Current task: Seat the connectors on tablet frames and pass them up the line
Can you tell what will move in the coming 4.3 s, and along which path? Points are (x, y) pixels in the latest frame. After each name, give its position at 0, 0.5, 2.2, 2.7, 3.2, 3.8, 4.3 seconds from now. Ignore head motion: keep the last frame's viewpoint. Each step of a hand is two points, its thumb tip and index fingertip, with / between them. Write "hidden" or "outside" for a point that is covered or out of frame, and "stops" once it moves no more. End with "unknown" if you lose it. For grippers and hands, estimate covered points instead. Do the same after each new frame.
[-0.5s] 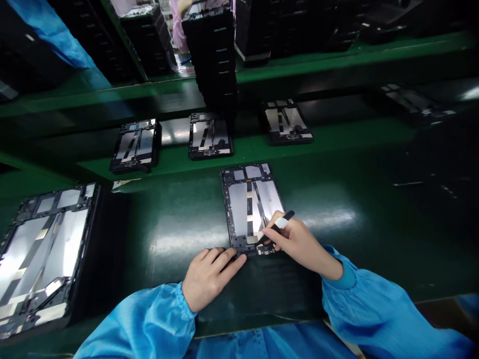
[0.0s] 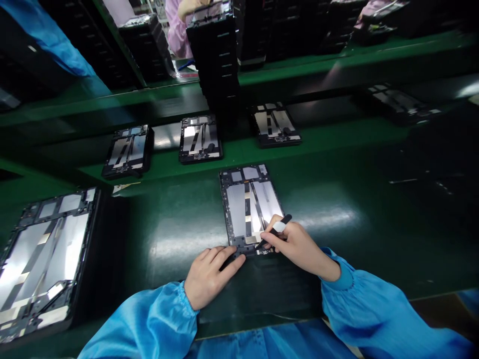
black tweezers: (275, 230) (275, 230) (279, 217) (271, 214) (296, 206) (310, 239) (269, 253)
open tablet frame: (250, 207) (250, 207) hidden (215, 131) stops
open tablet frame: (200, 139) (200, 139) (200, 139) (191, 151) (182, 161) (258, 214) (257, 207)
right hand: (260, 232)/(265, 239) (260, 232)/(264, 239) (272, 211)/(270, 221) (267, 209)/(253, 213) (286, 198)/(271, 191) (292, 248)/(288, 222) (259, 249)/(247, 240)

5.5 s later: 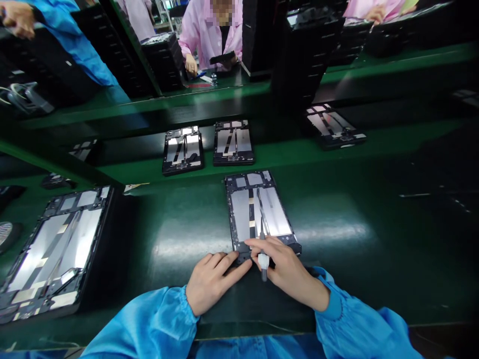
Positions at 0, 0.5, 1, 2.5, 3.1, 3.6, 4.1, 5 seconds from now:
black tweezers: (263, 258) (286, 268) (297, 261) (282, 242) (261, 231) (261, 230) (280, 236) (293, 233)
left hand: (232, 269)/(247, 259) (234, 267)/(248, 257) (232, 267)/(247, 258) (238, 295)/(251, 290) (234, 269)/(242, 262) (232, 269)/(246, 261) (234, 267)/(246, 260) (241, 265)/(253, 257)
right hand: (258, 253)/(242, 242) (268, 264)/(259, 258) (279, 255)/(273, 255) (262, 248)/(269, 254) (246, 237)/(254, 239) (246, 236)/(254, 238) (266, 238)/(269, 245) (279, 229)/(279, 237)

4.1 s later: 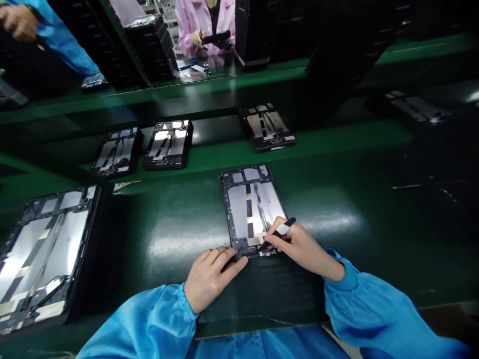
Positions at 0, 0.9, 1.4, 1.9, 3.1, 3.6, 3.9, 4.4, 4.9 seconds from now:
black tweezers: (278, 232) (292, 229) (259, 206) (306, 210) (313, 232) (275, 252) (263, 246) (261, 248) (259, 248)
open tablet frame: (252, 208) (252, 208) (203, 162) (98, 152) stops
open tablet frame: (168, 145) (168, 145) (168, 145) (137, 143) (254, 203) stops
left hand: (232, 266)/(245, 258) (240, 263)/(251, 255) (214, 193)/(219, 181) (129, 155)/(126, 158) (231, 253)/(231, 238) (239, 244)/(240, 242) (240, 244)/(244, 245) (240, 247)/(240, 251) (228, 256)/(240, 246)
right hand: (264, 235)/(268, 242) (278, 225)/(278, 234) (251, 202)/(251, 207) (293, 207)/(292, 210) (299, 226)/(292, 212) (263, 242)/(251, 231) (248, 241)/(236, 234) stops

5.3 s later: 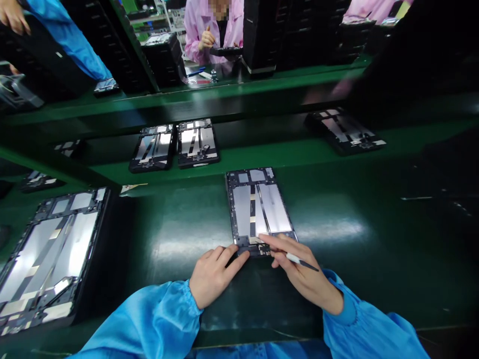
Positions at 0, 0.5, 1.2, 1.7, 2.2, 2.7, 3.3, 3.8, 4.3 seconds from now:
black tweezers: (293, 258) (288, 259) (278, 265) (277, 267) (278, 280) (284, 241) (264, 225) (264, 226) (283, 232)
left hand: (235, 263)/(247, 252) (235, 262)/(247, 252) (232, 262)/(244, 255) (232, 268)/(244, 258) (245, 309)/(258, 306) (243, 296)/(255, 292) (237, 265)/(243, 259) (236, 264)/(244, 257) (235, 264)/(247, 255)
right hand: (270, 251)/(257, 239) (270, 252)/(267, 255) (264, 263)/(257, 261) (263, 264)/(257, 261) (263, 284)/(268, 288) (263, 247)/(270, 251) (249, 232)/(256, 235) (250, 232)/(256, 236) (268, 233)/(272, 240)

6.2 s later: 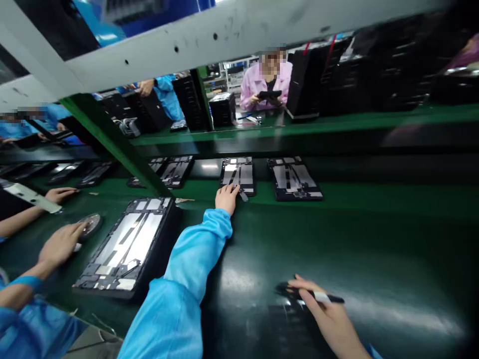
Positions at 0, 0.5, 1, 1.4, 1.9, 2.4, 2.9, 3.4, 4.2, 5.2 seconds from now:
black tweezers: (314, 295) (334, 300) (357, 306) (380, 312) (370, 293) (317, 302) (303, 300) stops
open tablet frame: (176, 171) (196, 166) (220, 160) (281, 254) (303, 254) stops

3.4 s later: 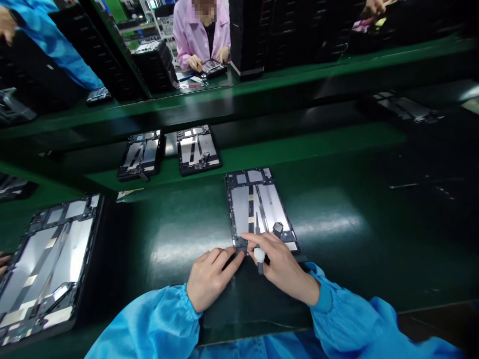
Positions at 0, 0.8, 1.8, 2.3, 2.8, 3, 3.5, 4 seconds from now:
black tweezers: (259, 254) (261, 255) (260, 254) (285, 260) (291, 257) (292, 257) (276, 263) (279, 259)
left hand: (232, 263)/(242, 253) (237, 261)/(243, 251) (232, 264)/(244, 255) (234, 264)/(246, 254) (233, 263)/(246, 254) (231, 263)/(244, 255) (232, 264)/(243, 256) (242, 300)/(252, 289)
right hand: (257, 251)/(240, 237) (256, 250)/(241, 239) (258, 251)/(240, 239) (270, 255)/(257, 244) (275, 251)/(269, 253) (275, 252)/(267, 251) (263, 261)/(255, 262) (261, 261)/(261, 265)

